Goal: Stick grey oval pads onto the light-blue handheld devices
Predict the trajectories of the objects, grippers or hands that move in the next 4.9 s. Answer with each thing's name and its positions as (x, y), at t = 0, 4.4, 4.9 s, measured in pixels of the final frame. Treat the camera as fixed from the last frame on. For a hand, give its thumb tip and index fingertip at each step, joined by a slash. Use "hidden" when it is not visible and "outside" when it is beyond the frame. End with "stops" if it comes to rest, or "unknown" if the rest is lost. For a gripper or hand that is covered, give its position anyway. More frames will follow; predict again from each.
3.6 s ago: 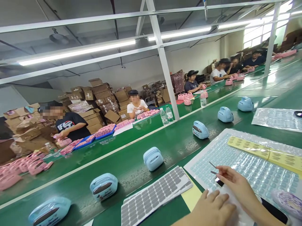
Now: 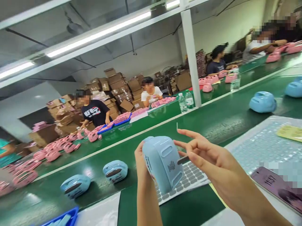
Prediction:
light-blue handheld device: (163, 163) hidden (196, 121)
right hand: (185, 148)/(189, 161) (240, 200)/(220, 168) outside/(260, 221)

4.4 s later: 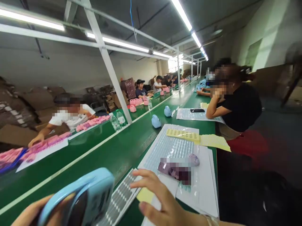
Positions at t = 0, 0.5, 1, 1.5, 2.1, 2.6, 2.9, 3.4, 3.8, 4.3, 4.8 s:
light-blue handheld device: hidden (123, 144) (117, 152) (120, 163) (117, 165) stops
white backing sheet with a few grey pads: (160, 198) (160, 198) (160, 198) (160, 198) (160, 198) (160, 198) (160, 198) outside outside outside outside
grey oval pad: hidden hidden hidden hidden hidden hidden outside outside outside outside (177, 190)
grey oval pad: hidden hidden hidden hidden hidden hidden hidden hidden hidden outside (185, 212)
right hand: (135, 214)/(127, 190) (175, 217)/(168, 210) (174, 216)/(167, 210) (175, 215)/(169, 212) outside outside outside outside outside outside (185, 213)/(182, 194)

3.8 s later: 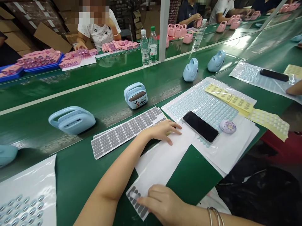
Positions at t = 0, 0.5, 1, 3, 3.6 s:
light-blue handheld device: (191, 70) (191, 70) (191, 70) (126, 113) (131, 123)
white backing sheet with a few grey pads: (160, 164) (169, 158) (163, 158) hidden hidden
grey oval pad: (150, 179) (152, 184) (204, 138) (192, 25) (178, 36)
grey oval pad: hidden (154, 208) (203, 155) (184, 80) (180, 100)
left hand: (174, 145)/(182, 137) (181, 141)/(186, 135) (176, 134)/(182, 126) (114, 74)/(108, 79) (106, 69)/(111, 81)
right hand: (147, 206)/(137, 199) (159, 201)/(156, 190) (202, 155)/(208, 143) unknown

